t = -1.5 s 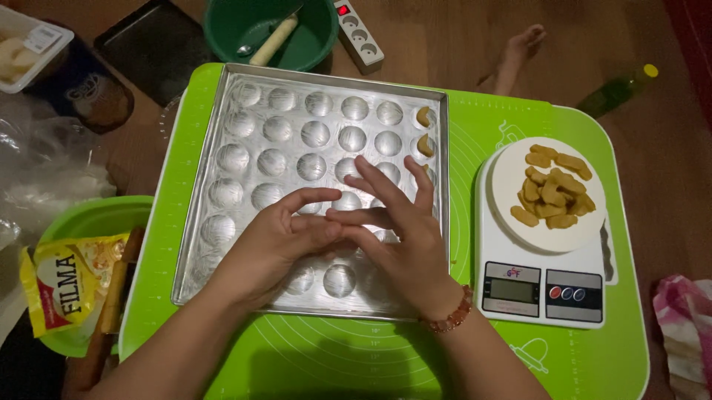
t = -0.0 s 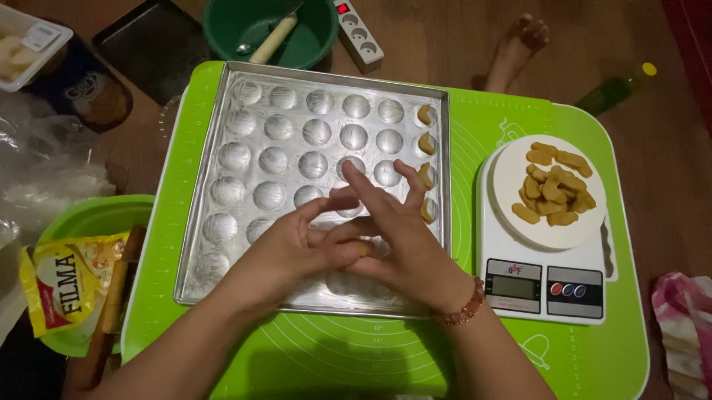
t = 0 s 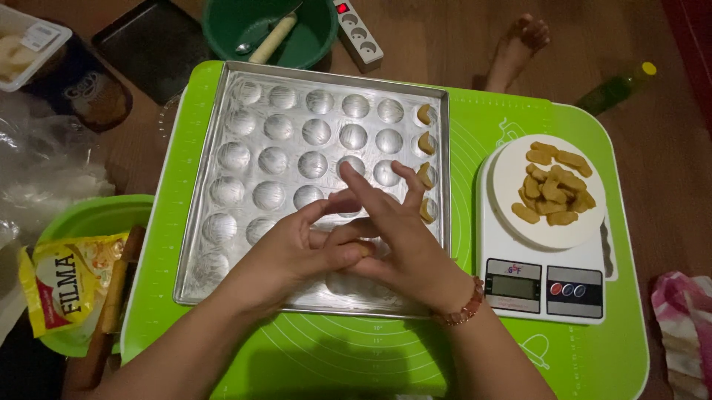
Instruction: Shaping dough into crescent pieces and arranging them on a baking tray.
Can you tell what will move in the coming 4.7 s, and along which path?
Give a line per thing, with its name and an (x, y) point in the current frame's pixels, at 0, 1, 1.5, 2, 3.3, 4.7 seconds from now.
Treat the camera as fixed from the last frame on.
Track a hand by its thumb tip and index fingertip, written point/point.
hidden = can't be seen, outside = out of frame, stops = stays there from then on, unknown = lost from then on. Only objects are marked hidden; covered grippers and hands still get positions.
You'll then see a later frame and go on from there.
tan dough piece: (364, 251) hidden hidden (341, 220) (335, 194) (403, 114)
left hand: (355, 249)/(351, 205) (351, 253)/(354, 206) (343, 221)/(339, 186) (314, 194)/(340, 186) (307, 237)/(308, 166) (296, 202)/(310, 167)
right hand: (333, 267)/(343, 168) (346, 261)/(346, 190) (347, 231)/(376, 166) (360, 226)/(400, 158) (395, 214)/(413, 173) (418, 107)/(426, 93)

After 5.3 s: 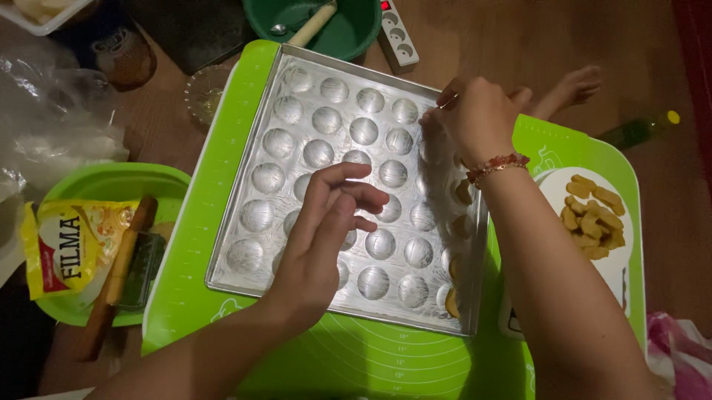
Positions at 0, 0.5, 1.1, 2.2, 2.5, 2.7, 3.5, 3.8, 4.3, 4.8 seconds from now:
tan dough piece: (558, 246) (558, 246) hidden (397, 244) (398, 251) (400, 253) hidden hidden hidden hidden
left hand: (345, 199)/(368, 173) (337, 197)/(364, 175) (359, 210)/(373, 193) (386, 247)/(385, 207) (394, 254)/(390, 216) (394, 252)/(385, 214) (398, 263)/(391, 215) (402, 266)/(395, 215) (404, 274)/(398, 219) (408, 280)/(400, 222)
right hand: (432, 113)/(444, 108) (520, 96)/(524, 90) (555, 260)/(531, 226) (409, 261)/(412, 241) (396, 263)/(413, 225) (398, 268)/(419, 225) (401, 263)/(428, 221) (396, 267)/(429, 218) (387, 279)/(412, 219) (391, 280)/(414, 220)

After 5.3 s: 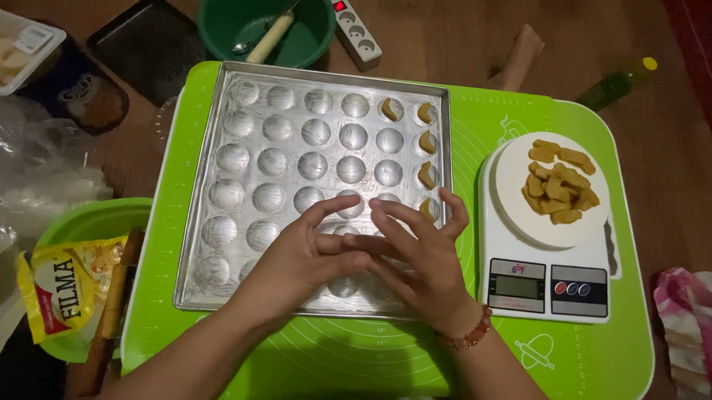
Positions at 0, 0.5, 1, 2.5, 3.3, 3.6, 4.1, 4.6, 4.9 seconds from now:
tan dough piece: hidden hidden (369, 237) (382, 205) (392, 139) stops
tan dough piece: (546, 146) (546, 146) (546, 146) (546, 146) (546, 146) (546, 146) (546, 146) (471, 175) (427, 192)
left hand: (365, 259)/(358, 205) (364, 250)/(361, 206) (320, 206)/(357, 197) (343, 260)/(360, 186) (316, 213)/(321, 172) (315, 213)/(324, 173) (322, 212)/(334, 179) (337, 215)/(349, 192) (336, 215)/(348, 193)
right hand: (362, 258)/(376, 210) (366, 259)/(394, 191) (376, 244)/(408, 182) (382, 229)/(407, 193) (394, 140)/(398, 136) (387, 142)/(399, 131) (579, 122)/(578, 118) (546, 146)/(550, 145) (569, 119)/(573, 118)

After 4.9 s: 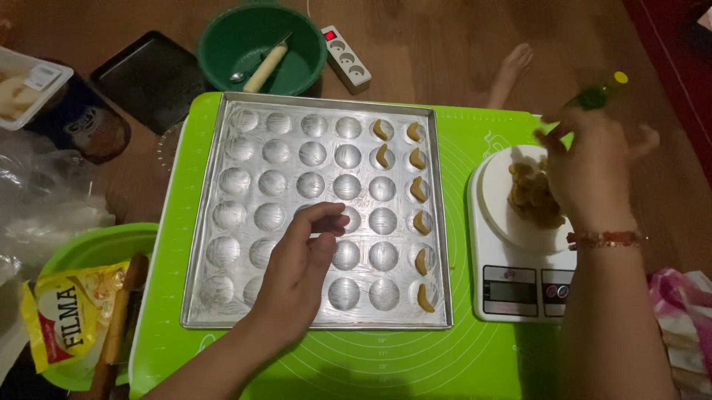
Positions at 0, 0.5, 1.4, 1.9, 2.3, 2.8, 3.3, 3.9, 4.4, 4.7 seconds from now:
tan dough piece: (413, 208) (350, 238) hidden hidden hidden hidden hidden hidden hidden (370, 247)
left hand: (330, 235)/(340, 212) (345, 252)/(343, 227) (344, 248)/(345, 232) (347, 250)/(349, 232) (348, 249)/(351, 230) (347, 247)/(347, 226) (359, 265)/(360, 228) (361, 265)/(359, 224) (351, 250)/(353, 226) (349, 249)/(351, 223)
right hand: (543, 134)/(547, 132) (365, 231)/(358, 205) (353, 262)/(355, 219) (350, 260)/(351, 213) (350, 254)/(356, 206) (352, 254)/(356, 203) (343, 278)/(344, 204) (348, 272)/(351, 206) (356, 257)/(359, 207) (357, 260)/(368, 205)

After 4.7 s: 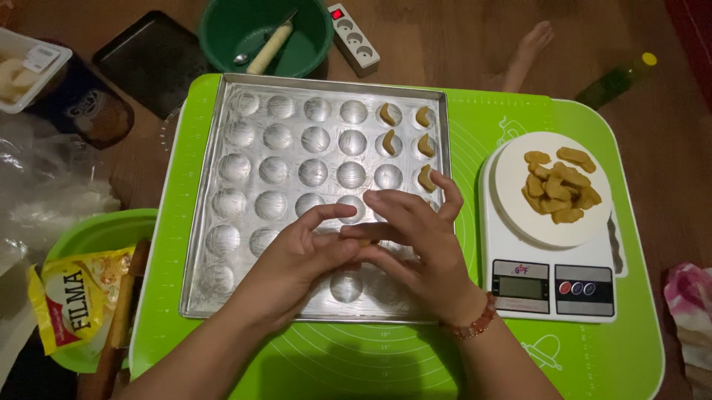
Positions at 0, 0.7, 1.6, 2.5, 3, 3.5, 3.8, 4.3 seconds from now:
right hand: (359, 255)/(371, 199) (359, 261)/(370, 199) (356, 267)/(365, 198) (360, 264)/(363, 202) (359, 264)/(360, 208) (355, 268)/(365, 207) (358, 254)/(373, 204) (354, 262)/(366, 206)

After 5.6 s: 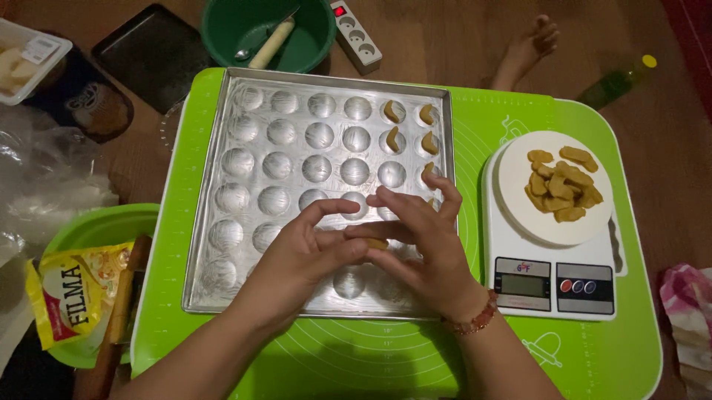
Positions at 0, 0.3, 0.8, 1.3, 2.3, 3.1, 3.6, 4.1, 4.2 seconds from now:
tan dough piece: (375, 242) (368, 236) (365, 237) (375, 232) (388, 188) (390, 173) stops
left hand: (358, 243)/(357, 211) (354, 240)/(351, 208) (322, 215)/(353, 210) (315, 207)/(349, 204) (319, 210)/(338, 199) (318, 207)/(339, 200) (323, 208)/(342, 202) stops
right hand: (360, 256)/(379, 191) (365, 249)/(387, 193) (365, 251)/(388, 195) (378, 247)/(409, 185) (396, 191)/(368, 144) (415, 166)/(389, 140) (388, 194)/(384, 148) (400, 191)/(391, 148) (428, 163)/(421, 118)

